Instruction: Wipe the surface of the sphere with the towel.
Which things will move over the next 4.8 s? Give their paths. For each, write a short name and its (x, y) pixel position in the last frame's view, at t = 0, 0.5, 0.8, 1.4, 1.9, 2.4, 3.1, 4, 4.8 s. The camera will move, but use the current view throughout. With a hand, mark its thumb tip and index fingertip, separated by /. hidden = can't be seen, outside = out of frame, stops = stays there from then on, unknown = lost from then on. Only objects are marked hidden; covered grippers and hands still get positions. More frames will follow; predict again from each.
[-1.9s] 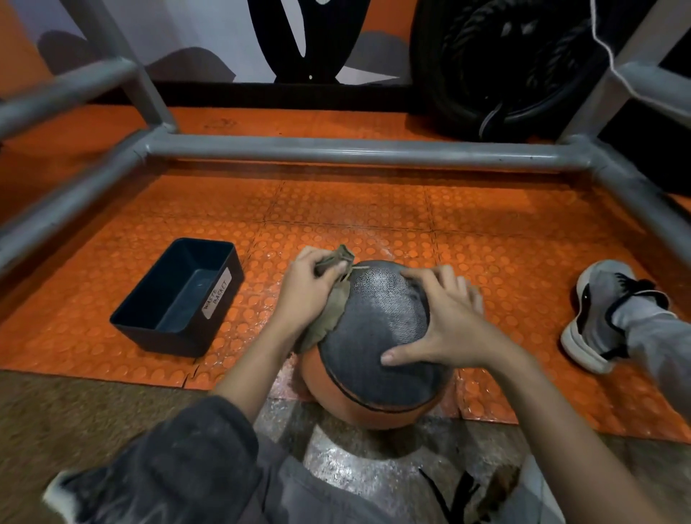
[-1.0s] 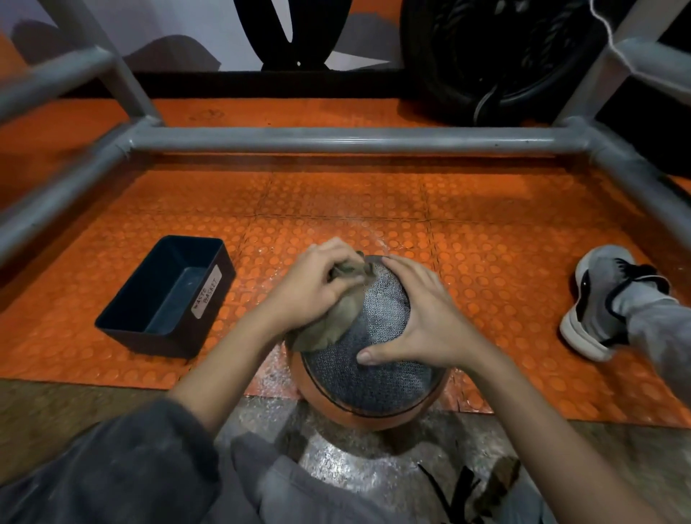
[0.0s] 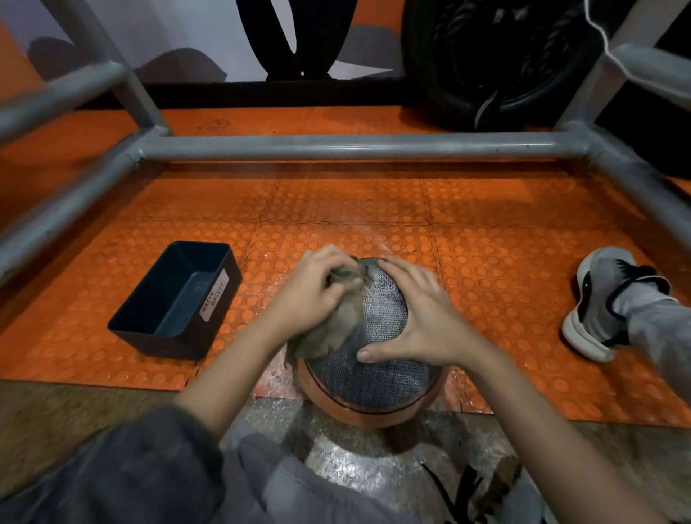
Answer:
orange and grey medicine ball: (370, 344) (375, 342) (368, 346) (372, 340) (356, 337) stops
olive green towel: (336, 317) (341, 353) (330, 294) (342, 318) (330, 349) (335, 307) (338, 305) (332, 367) (322, 356)
left hand: (359, 277)/(361, 277) (363, 319)/(371, 316) (353, 258)/(354, 256) (359, 276)/(361, 271) (344, 316)/(361, 307) (358, 273)/(362, 272) (364, 274)/(368, 270) (340, 345)/(361, 336) (329, 320)/(339, 313)
right hand: (358, 359)/(373, 256) (355, 355)/(377, 255) (357, 354)/(375, 257) (373, 358)/(386, 256) (356, 347)/(363, 254) (365, 354)/(369, 258) (369, 354)/(371, 259) (365, 343)/(373, 256) (359, 344)/(366, 256)

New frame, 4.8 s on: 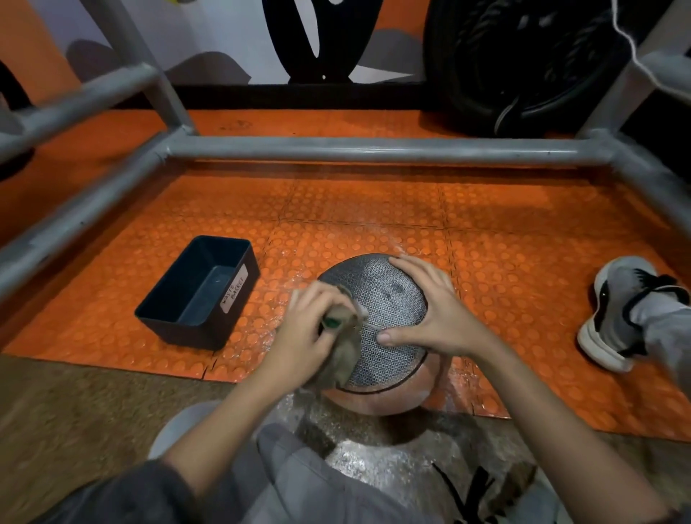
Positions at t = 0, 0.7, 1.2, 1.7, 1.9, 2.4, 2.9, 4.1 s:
orange and grey medicine ball: (377, 335) (374, 332) (368, 334) (374, 338) (378, 338) (391, 338) (394, 340) (389, 344)
olive green towel: (340, 348) (353, 351) (377, 322) (429, 300) (403, 291) (433, 307) (453, 304) (424, 298)
left hand: (348, 314)/(358, 308) (349, 313)/(355, 290) (339, 252)/(343, 246) (396, 339)/(373, 253) (410, 347)/(386, 254) (421, 351)/(396, 254) (422, 352)/(399, 254) (426, 357)/(395, 259)
right hand: (377, 338)/(385, 255) (380, 320)/(392, 256) (385, 317)/(386, 285) (411, 272)/(410, 265) (385, 291)/(383, 284) (412, 278)/(407, 282) (432, 271)/(427, 274) (403, 278)/(400, 286)

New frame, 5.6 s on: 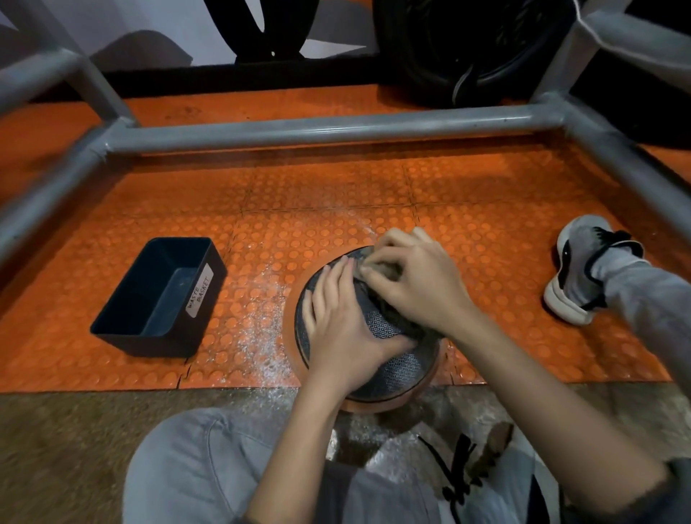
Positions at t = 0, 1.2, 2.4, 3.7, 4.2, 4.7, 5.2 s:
orange and grey medicine ball: (364, 331) (376, 327) (381, 328) (385, 331) (381, 331) (388, 326) (391, 329)
olive green towel: (387, 290) (436, 280) (447, 288) (425, 284) (395, 272) (422, 258) (458, 285)
left hand: (417, 330)/(353, 247) (402, 339)/(376, 253) (421, 336)/(378, 246) (429, 349)/(378, 250) (428, 336)/(380, 245) (436, 328)/(391, 240) (439, 337)/(394, 243)
right hand: (360, 260)/(358, 268) (403, 245)/(399, 242) (406, 242)/(405, 247) (393, 245)/(391, 249) (374, 252)/(376, 255) (398, 238)/(399, 244) (425, 243)/(423, 249)

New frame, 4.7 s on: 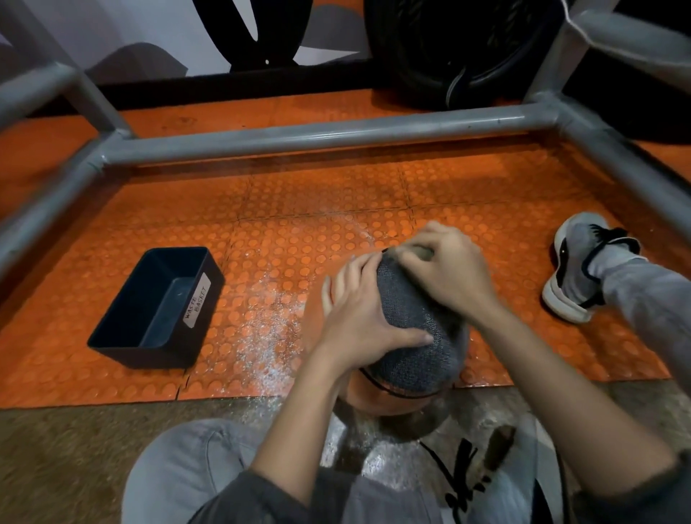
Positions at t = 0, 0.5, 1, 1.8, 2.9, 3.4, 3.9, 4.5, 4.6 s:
orange and grey medicine ball: (385, 332) (388, 335) (366, 333) (390, 324) (392, 327) (390, 332) (380, 346) (375, 349) (372, 349)
olive green towel: (418, 263) (455, 288) (435, 288) (436, 270) (435, 276) (453, 276) (385, 294) (396, 298) (430, 293)
left hand: (434, 333)/(386, 245) (437, 341)/(390, 248) (373, 353)/(340, 264) (434, 348)/(377, 250) (439, 352)/(379, 252) (429, 368)/(377, 264) (390, 350)/(362, 260) (373, 356)/(345, 268) (370, 357)/(339, 270)
right hand: (394, 243)/(394, 248) (421, 246)/(420, 252) (397, 245)/(395, 250) (416, 240)/(414, 243) (409, 236)/(410, 237) (420, 238)/(420, 242) (355, 266)/(361, 271) (358, 268)/(361, 267) (386, 254)/(387, 258)

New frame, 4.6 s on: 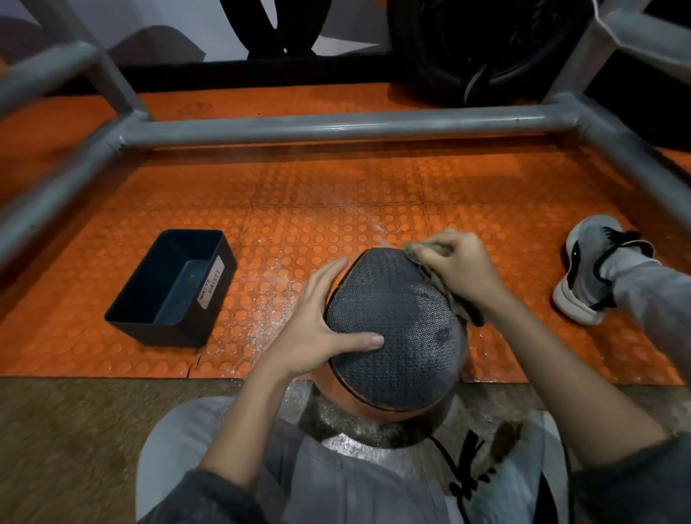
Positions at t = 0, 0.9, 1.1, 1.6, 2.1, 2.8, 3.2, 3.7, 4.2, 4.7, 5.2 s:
orange and grey medicine ball: (387, 335) (403, 334) (397, 327) (376, 320) (379, 320) (364, 317) (358, 317) (358, 313) (354, 302) (366, 315) (363, 300)
olive green towel: (445, 284) (445, 269) (427, 267) (453, 292) (454, 296) (407, 277) (433, 299) (437, 313) (433, 307) (448, 297) (433, 290)
left hand: (385, 342)/(357, 256) (423, 320)/(402, 263) (416, 289)/(386, 247) (369, 280)/(335, 255) (379, 281)/(339, 259) (341, 281)/(307, 263) (326, 286)/(295, 268) (289, 270)/(316, 284) (298, 290)/(284, 278) (316, 291)/(290, 274) (318, 252)/(330, 246)
right hand: (402, 244)/(404, 248) (416, 237)/(416, 239) (405, 236)/(407, 240) (432, 245)/(428, 255) (441, 248)/(436, 256) (392, 250)/(392, 256) (421, 255)/(415, 258) (427, 270)/(417, 280) (430, 267)/(426, 276) (428, 253)/(421, 260) (364, 273)/(374, 276)

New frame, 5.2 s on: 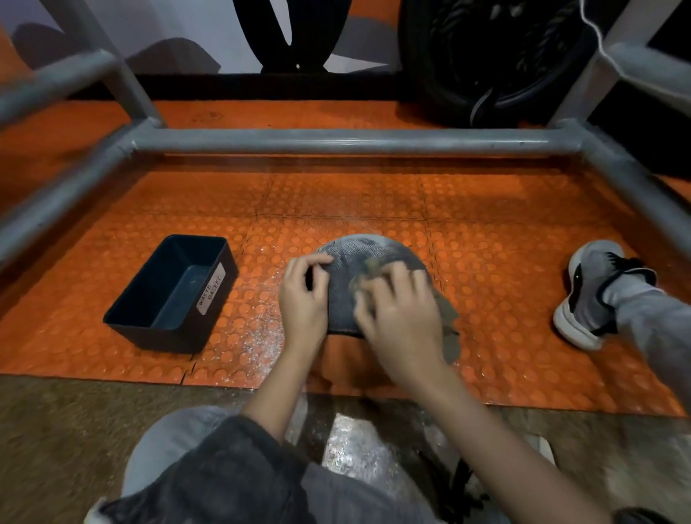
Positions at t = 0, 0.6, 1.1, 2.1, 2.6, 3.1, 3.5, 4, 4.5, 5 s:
orange and grey medicine ball: (362, 314) (378, 316) (370, 317) (378, 316) (378, 315) (383, 315) (386, 309) (387, 317) (391, 324) (381, 318)
olive green towel: (432, 308) (453, 304) (423, 292) (404, 281) (411, 278) (440, 289) (462, 298) (467, 303) (472, 311) (448, 299)
left hand: (320, 264)/(332, 259) (373, 275)/(367, 262) (358, 281)/(351, 270) (377, 281)/(373, 270) (380, 284)/(377, 270) (392, 280)/(387, 268) (397, 266)/(392, 258) (400, 286)/(395, 273) (406, 301)/(402, 283) (381, 281)/(377, 267)
right hand: (365, 288)/(374, 291) (442, 265)/(435, 260) (409, 259)/(406, 262) (386, 268)/(386, 268) (392, 265)/(390, 263) (415, 254)/(412, 252) (439, 249)/(436, 250) (447, 258)/(442, 256) (456, 265)/(451, 259) (433, 253)/(429, 252)

